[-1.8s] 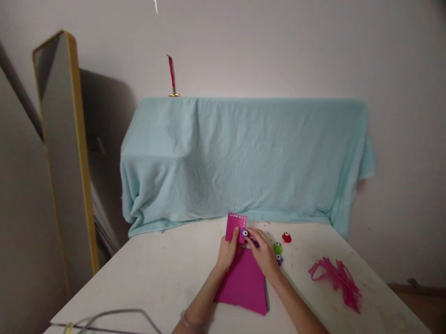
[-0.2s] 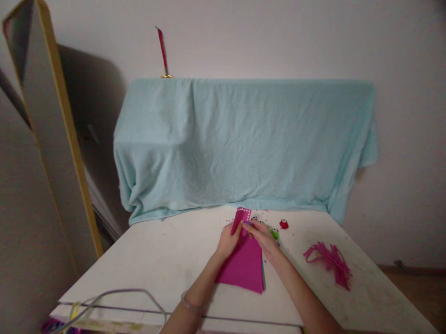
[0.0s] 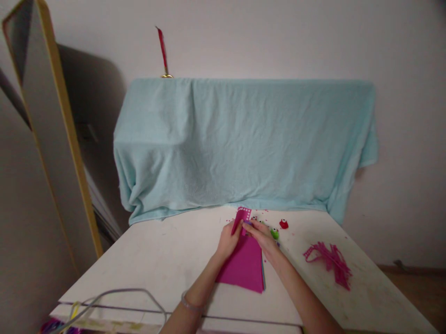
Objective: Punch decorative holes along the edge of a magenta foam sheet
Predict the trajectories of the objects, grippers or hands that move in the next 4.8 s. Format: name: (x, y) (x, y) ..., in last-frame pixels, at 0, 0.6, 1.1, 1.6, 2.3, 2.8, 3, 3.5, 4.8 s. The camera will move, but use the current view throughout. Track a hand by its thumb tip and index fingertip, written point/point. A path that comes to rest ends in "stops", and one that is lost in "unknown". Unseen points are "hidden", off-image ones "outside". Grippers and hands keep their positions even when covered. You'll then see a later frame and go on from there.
purple craft punch with cartoon eye: (248, 224) (250, 224) (251, 224) (251, 223) (256, 222) (260, 220) (260, 219) (263, 220) (257, 221)
right hand: (246, 224)/(243, 226) (246, 225)/(244, 226) (247, 224)/(245, 226) (249, 222)/(247, 221) (261, 213)/(254, 220) (266, 213)/(254, 221) (266, 213)/(255, 221) (266, 212)/(261, 218) (254, 224)/(258, 218)

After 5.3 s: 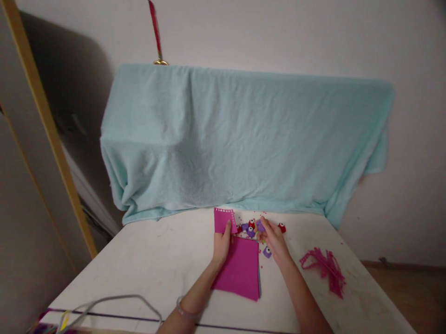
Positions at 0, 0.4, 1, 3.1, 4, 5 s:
small magenta sheet with punched edges: (224, 222) (225, 222) (232, 223) (232, 227) (230, 224) (230, 224)
purple craft punch with cartoon eye: (260, 226) (260, 225) (253, 226) (246, 230) stops
left hand: (229, 223)/(233, 237) (231, 223)/(236, 231) (236, 227)/(239, 239) (243, 230)/(241, 229) (242, 230)/(240, 234) (235, 226)/(239, 233)
right hand: (263, 220)/(258, 224) (263, 218)/(256, 221) (251, 226)/(250, 224) (251, 227)/(248, 227) (253, 226)/(249, 225) (249, 230)/(248, 222)

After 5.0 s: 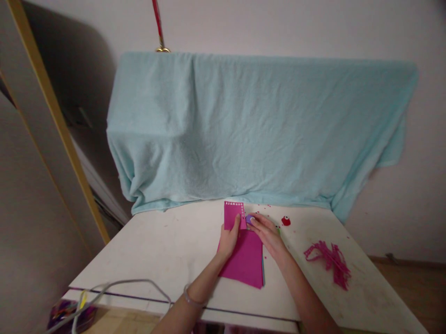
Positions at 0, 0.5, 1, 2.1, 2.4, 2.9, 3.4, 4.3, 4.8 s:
small magenta sheet with punched edges: (234, 215) (237, 217) (237, 216) (242, 218) (242, 217) (242, 218) (242, 218) (243, 218) (240, 215)
right hand: (254, 221)/(252, 214) (254, 219)/(252, 214) (252, 221)/(251, 214) (248, 226)/(246, 222) (248, 226)/(246, 222) (248, 228)/(247, 223) (247, 226)/(246, 222) stops

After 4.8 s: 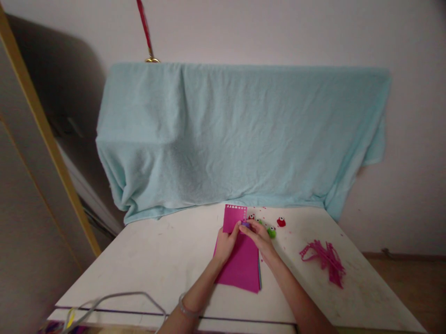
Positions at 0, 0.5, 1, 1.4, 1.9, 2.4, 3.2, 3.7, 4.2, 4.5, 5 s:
right hand: (243, 227)/(242, 224) (247, 223)/(245, 221) (251, 220)/(249, 219) (251, 220)/(248, 220) (249, 222)/(247, 219) (244, 227)/(242, 222) stops

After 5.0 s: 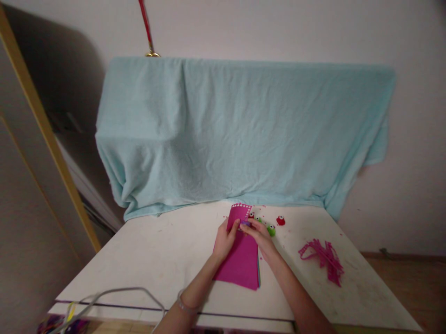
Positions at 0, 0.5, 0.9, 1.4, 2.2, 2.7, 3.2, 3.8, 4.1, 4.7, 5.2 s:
purple craft punch with cartoon eye: (246, 224) (248, 224) (248, 224) (246, 224) (248, 223) (254, 223) (255, 221) (257, 221) (258, 222) (261, 219) (262, 218)
left hand: (239, 222)/(240, 225) (239, 222)/(241, 228) (241, 223)/(243, 228) (240, 223)/(241, 227) (237, 221)/(239, 225) (236, 220)/(239, 228) (236, 219)/(240, 227) (236, 220)/(240, 226) (237, 220)/(240, 228) (237, 220)/(240, 230) (236, 221)/(238, 235)
right hand: (243, 226)/(242, 222) (243, 225)/(242, 222) (243, 225)/(242, 223) (241, 227)/(241, 224) (252, 217)/(247, 223) (261, 215)/(250, 224) (260, 215)/(255, 222) (252, 219)/(253, 221) (252, 218)/(253, 221) (266, 212)/(258, 218) (268, 212)/(258, 220)

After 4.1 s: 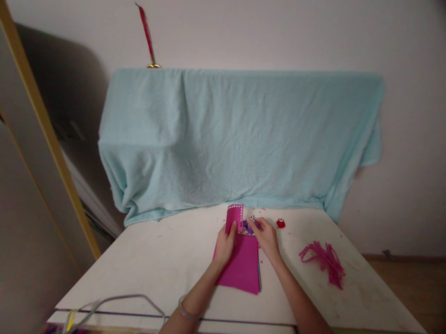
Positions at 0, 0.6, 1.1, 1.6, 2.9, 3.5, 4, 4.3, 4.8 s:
purple craft punch with cartoon eye: (257, 225) (260, 222) (261, 221) (250, 225) (245, 227) stops
left hand: (236, 223)/(240, 232) (236, 223)/(240, 233) (236, 225)/(238, 239) (237, 225)/(237, 242) (237, 225)/(240, 237) (237, 225)/(239, 234) (237, 225)/(239, 233) (237, 225)/(240, 234) (237, 225)/(241, 237)
right hand: (251, 221)/(253, 224) (265, 215)/(257, 221) (267, 214)/(258, 223) (252, 219)/(250, 225) (242, 229)/(241, 230) stops

